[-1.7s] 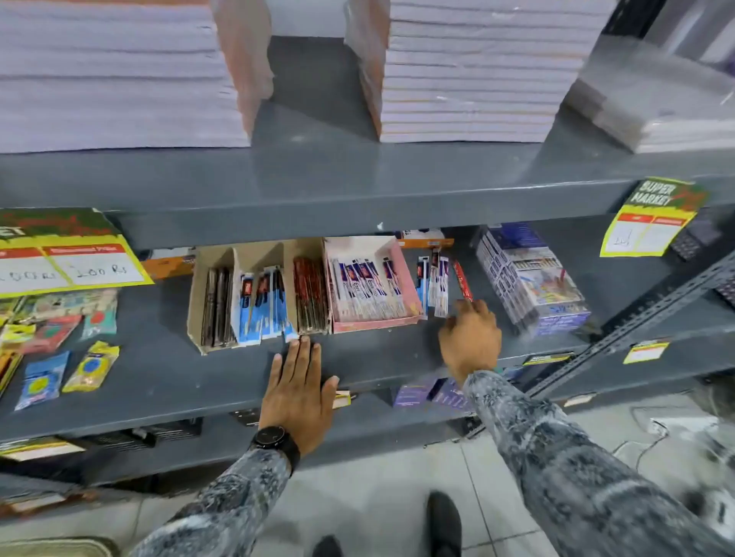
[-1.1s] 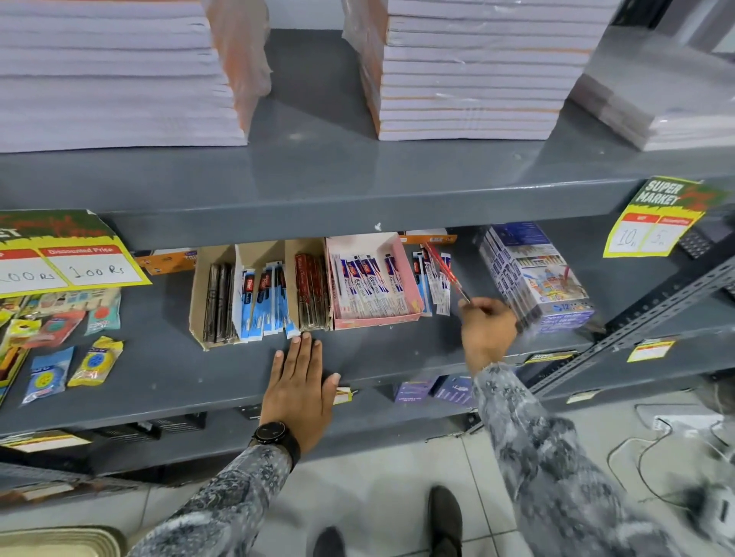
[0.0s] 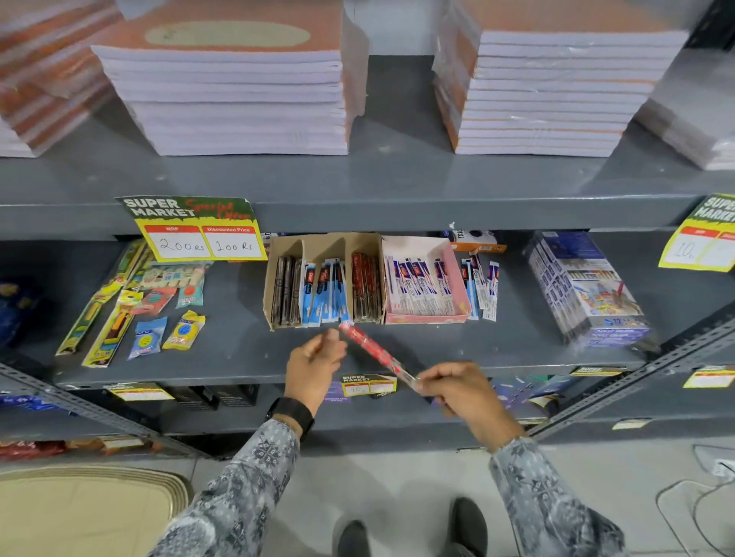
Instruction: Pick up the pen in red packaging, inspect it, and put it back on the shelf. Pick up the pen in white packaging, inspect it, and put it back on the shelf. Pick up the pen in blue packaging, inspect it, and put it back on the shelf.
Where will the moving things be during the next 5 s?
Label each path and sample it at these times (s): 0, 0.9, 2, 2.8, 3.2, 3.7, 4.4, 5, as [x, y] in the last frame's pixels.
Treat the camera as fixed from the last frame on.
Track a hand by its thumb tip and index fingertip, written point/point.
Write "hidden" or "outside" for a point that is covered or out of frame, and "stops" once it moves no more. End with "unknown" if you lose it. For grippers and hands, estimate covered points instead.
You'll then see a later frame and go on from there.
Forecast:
pen in white packaging: [491, 289] [491, 289] [384, 359] hidden hidden hidden hidden hidden
pen in white packaging: [480, 284] [480, 284] [480, 284] [480, 284] [480, 284] [487, 275] [485, 274] [401, 361]
left hand: [337, 341]/[337, 338] [364, 381]/[350, 344] [353, 339]/[356, 338] [361, 382]/[349, 345] [367, 384]/[345, 348] [369, 384]/[346, 346] [367, 385]/[344, 346] [352, 333]/[365, 345]
right hand: [410, 386]/[413, 384] [502, 323]/[496, 317] [422, 348]/[419, 336] [432, 298]/[430, 304] [481, 306]/[481, 308] [483, 303]/[494, 310] [501, 299]/[514, 301] [455, 359]/[446, 358]

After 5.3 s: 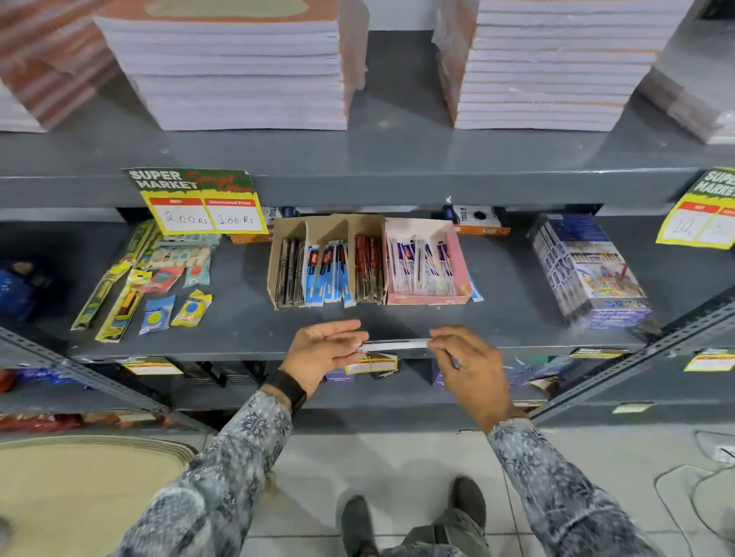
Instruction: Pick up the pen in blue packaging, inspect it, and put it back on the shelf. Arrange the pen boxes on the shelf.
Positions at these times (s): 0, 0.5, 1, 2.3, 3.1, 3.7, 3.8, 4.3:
pen in white packaging: [394, 345] [427, 260] hidden hidden hidden hidden hidden hidden
pen in blue packaging: [474, 289] hidden hidden [346, 329] hidden hidden hidden hidden
left hand: [355, 347]/[359, 328] [355, 356]/[341, 324] [356, 363]/[339, 325] [320, 325]/[323, 324] [312, 352]/[296, 322] [379, 341]/[362, 313] stops
right hand: [442, 342]/[435, 342] [447, 278]/[451, 274] [481, 287]/[487, 291] [392, 349]/[393, 349] [340, 310]/[340, 301] [445, 280]/[429, 275] [444, 272]/[429, 269] [430, 268]/[434, 258]

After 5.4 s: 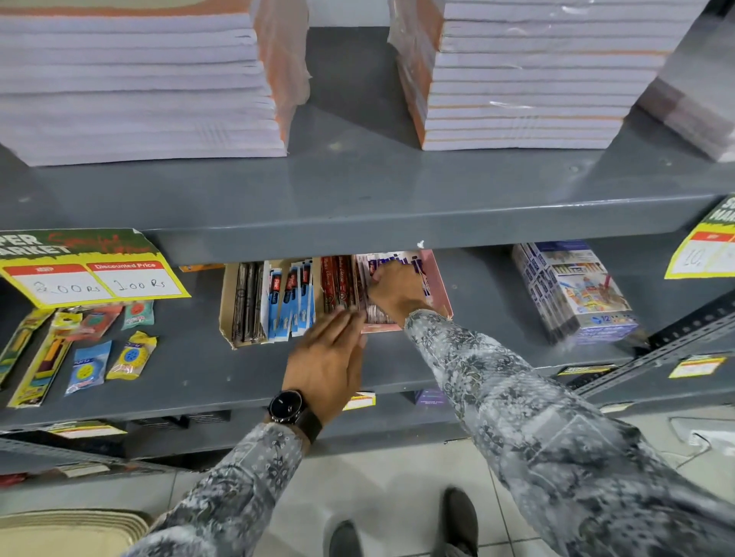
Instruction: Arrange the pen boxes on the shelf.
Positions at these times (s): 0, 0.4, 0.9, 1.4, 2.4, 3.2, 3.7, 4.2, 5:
left hand: [358, 337]/[357, 310] [359, 333]/[349, 294] [357, 333]/[351, 293] [363, 332]/[354, 292] [358, 334]/[352, 292] [358, 335]/[351, 293] [360, 333]/[354, 292] [360, 332]/[352, 292] [274, 375]/[245, 337]
right hand: [384, 285]/[379, 286] [376, 290]/[379, 285] [375, 292]/[382, 284] [388, 294]/[391, 296] [376, 295]/[381, 284] [377, 297]/[382, 287] [381, 283]/[387, 271] [368, 290]/[378, 261] [329, 314]/[322, 300]

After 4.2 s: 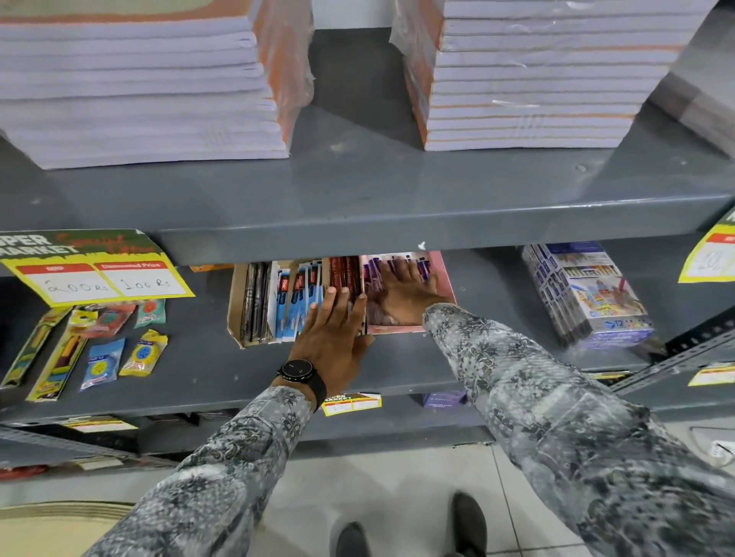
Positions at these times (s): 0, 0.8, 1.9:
left hand: [366, 334]/[358, 293] [280, 376]/[252, 337] [278, 381]/[259, 351]
right hand: [374, 292]/[385, 262] [335, 315]/[328, 301] [290, 344]/[286, 304]

